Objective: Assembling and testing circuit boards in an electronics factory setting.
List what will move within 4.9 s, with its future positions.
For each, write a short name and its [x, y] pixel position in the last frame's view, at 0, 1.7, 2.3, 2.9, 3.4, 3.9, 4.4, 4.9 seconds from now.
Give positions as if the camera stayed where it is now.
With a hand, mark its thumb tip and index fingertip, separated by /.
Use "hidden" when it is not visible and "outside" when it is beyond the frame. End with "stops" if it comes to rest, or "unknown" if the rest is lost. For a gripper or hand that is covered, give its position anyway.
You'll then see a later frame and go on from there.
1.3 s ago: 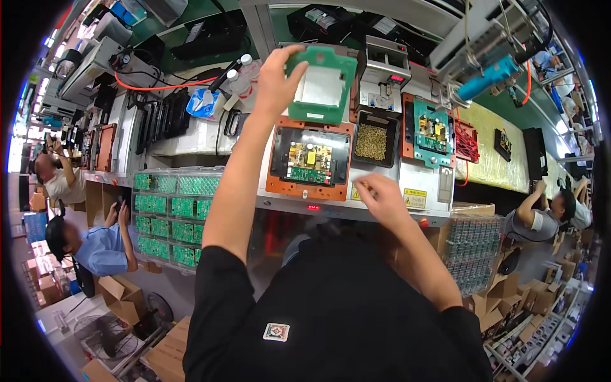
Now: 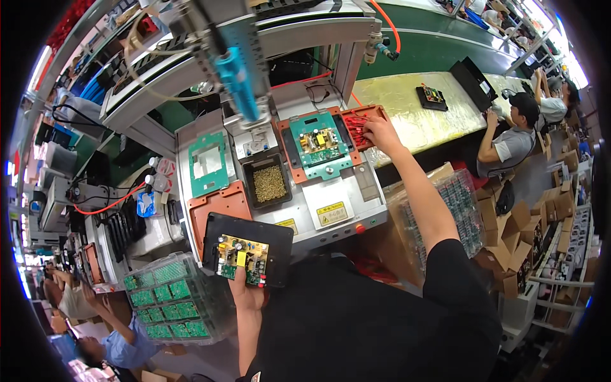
black housing with mounted circuit boards: [246, 253] [259, 246] [273, 247] [405, 181] [420, 112] [416, 113] [408, 115] [408, 115]
red connector wire: [361, 124] [290, 222] [296, 221] hidden hidden hidden hidden hidden
black plastic housing panel: hidden hidden hidden hidden hidden [126, 241] [130, 259] [218, 224]
left hand: [238, 269]/[233, 247] [282, 262]/[269, 243] [290, 267]/[276, 247] [350, 230]/[354, 218] [245, 226]/[241, 215] [135, 255]/[127, 259] [137, 272]/[131, 269] [217, 252]/[223, 238]
right hand: [367, 133]/[367, 130] [297, 228]/[299, 220] [301, 228]/[300, 218] [436, 202]/[433, 196] [439, 130]/[432, 128] [469, 177]/[469, 172] [460, 204]/[462, 197] [434, 209]/[434, 203]

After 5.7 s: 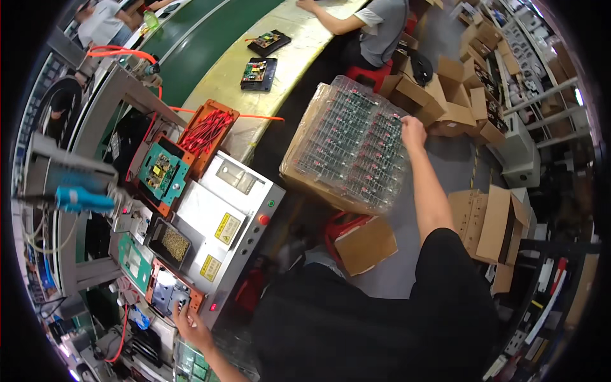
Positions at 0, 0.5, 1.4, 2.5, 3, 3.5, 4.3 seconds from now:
green fixture cover plate: [135, 262] [135, 262] [135, 262] [143, 216] [177, 269] [177, 250] [174, 247]
narrow green circuit board: [399, 118] [422, 85] [176, 284] [173, 296] stops
power circuit board with yellow transformer: [167, 373] [167, 373] [167, 373] [167, 373] [167, 373] [167, 373] [193, 348]
left hand: [190, 311]/[186, 305] [255, 262]/[254, 256] [207, 258]/[205, 252] [188, 266]/[205, 242] [227, 252]/[239, 268] [222, 235]/[235, 246] [206, 331]/[199, 337]
right hand: [405, 122]/[403, 119] [426, 85]/[425, 80] [219, 232]/[219, 231] [173, 171]/[177, 167] [223, 220]/[217, 223] [231, 232]/[226, 226] [266, 208]/[264, 209]

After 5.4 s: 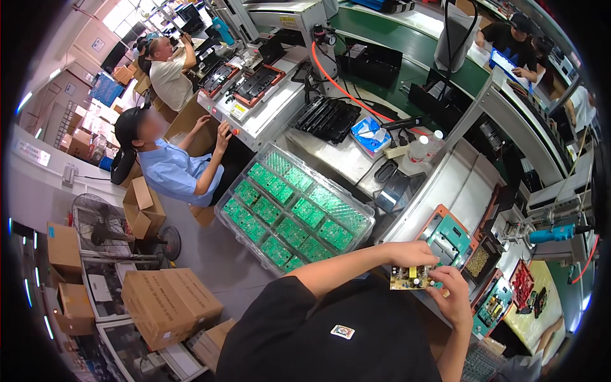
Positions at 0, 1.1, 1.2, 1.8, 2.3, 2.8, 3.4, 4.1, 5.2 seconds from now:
power circuit board with yellow transformer: [410, 277] [452, 240] [452, 241] [443, 246] [444, 225] stops
left hand: [437, 261]/[424, 271] [397, 244]/[399, 230] [399, 244]/[403, 230] [413, 255]/[415, 244] [421, 238]/[421, 226] [304, 143]/[292, 140] [251, 148]/[245, 155] [417, 225]/[412, 209] [402, 202]/[395, 191]
right hand: [429, 290]/[433, 275] [429, 255]/[437, 243] [431, 254]/[438, 242] [429, 268]/[436, 255] [457, 260]/[460, 252] [464, 263]/[464, 259] [475, 284]/[474, 280] [447, 265]/[445, 259] [442, 261]/[439, 255]

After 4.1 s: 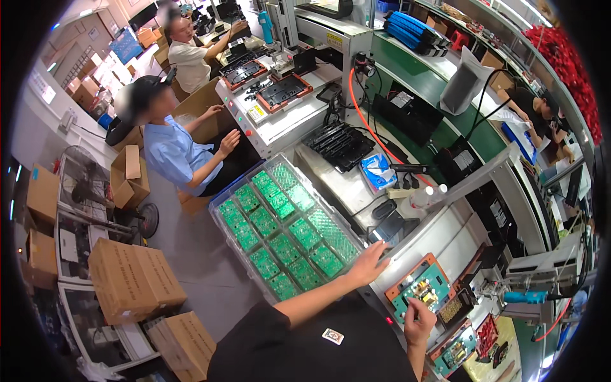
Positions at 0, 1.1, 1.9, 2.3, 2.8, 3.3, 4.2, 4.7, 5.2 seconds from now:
green fixture cover plate: [455, 350] [455, 350] [455, 350] [455, 350] [455, 350] [455, 350] [455, 350] [455, 350] [425, 316]
left hand: [389, 262]/[388, 245] [380, 236]/[376, 225] [378, 237]/[374, 225] [380, 236]/[377, 222] [373, 238]/[370, 225] [365, 237]/[363, 222] [320, 226]/[321, 211] [280, 231]/[284, 210] [275, 213]/[279, 197]
right hand: [410, 306]/[409, 300] [405, 302]/[404, 295] [404, 300]/[402, 294] [407, 298]/[405, 292] [398, 301]/[396, 295] [388, 300]/[386, 295] [353, 307]/[352, 299] [365, 322]/[368, 318] [383, 320]/[388, 327]

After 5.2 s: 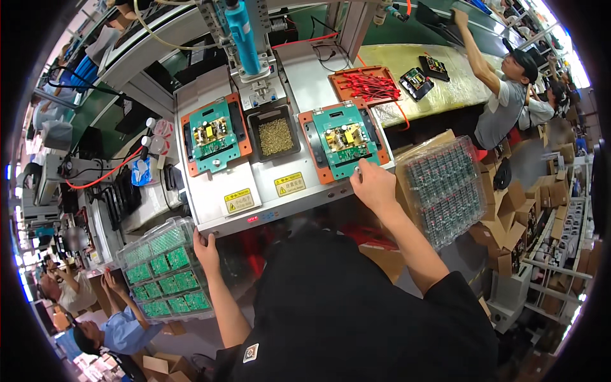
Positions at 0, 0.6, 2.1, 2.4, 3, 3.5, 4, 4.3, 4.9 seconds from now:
green fixture cover plate: [346, 140] [361, 82] [360, 50] stops
black housing with mounted circuit boards: [346, 139] [346, 139] [350, 168] [330, 173] [319, 181] [311, 204] [293, 246] [278, 262] [267, 366]
red connector wire: hidden hidden hidden [371, 65] [376, 68] [378, 61] [358, 99] [336, 140] [261, 280]
left hand: [212, 236]/[199, 226] [225, 218]/[210, 209] [324, 193]/[315, 170] [304, 203]/[292, 181] [305, 210]/[290, 191] [296, 226]/[284, 207] [291, 257]/[275, 239] [302, 254]/[283, 238] [302, 297]/[281, 303]
right hand: [353, 173]/[363, 170] [377, 76]/[380, 60] [346, 138]/[343, 133] [381, 65]/[382, 64] [382, 67]/[384, 66] [386, 60]/[387, 59] [393, 45]/[395, 40] [372, 100]/[358, 86] [267, 275]/[255, 276]

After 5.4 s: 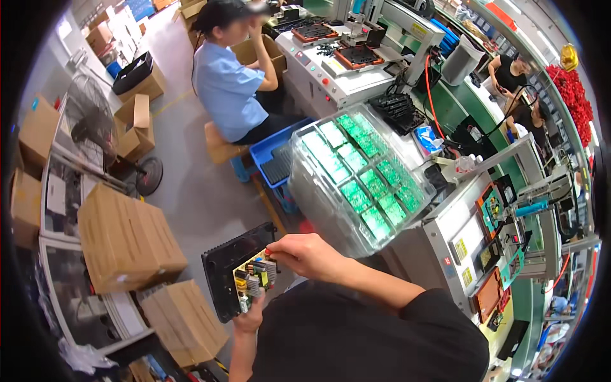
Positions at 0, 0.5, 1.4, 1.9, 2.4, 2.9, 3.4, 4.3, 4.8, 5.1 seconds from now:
black housing with mounted circuit boards: [243, 272] [256, 224] [365, 264] [369, 319] [361, 307] [369, 305] [371, 302] [358, 283] [351, 273] [359, 278]
red connector wire: [268, 252] [290, 204] [371, 315] [350, 365] [340, 352] [347, 352] [349, 348] [346, 332] [332, 312] [340, 316]
left hand: [260, 292]/[244, 274] [267, 247]/[256, 226] [341, 219]/[351, 216] [350, 181]/[347, 159] [338, 180]/[337, 160] [341, 178]/[339, 159] [347, 190]/[350, 188] [327, 214]/[333, 198] [311, 177]/[316, 170] [300, 158]/[299, 157]
right hand: [277, 257]/[273, 250] [295, 212]/[294, 200] [379, 278]/[377, 267] [372, 337]/[377, 326] [364, 326]/[372, 316] [373, 324]/[379, 314] [375, 322]/[382, 311] [365, 301]/[368, 291] [356, 290]/[361, 280] [362, 296]/[367, 288]

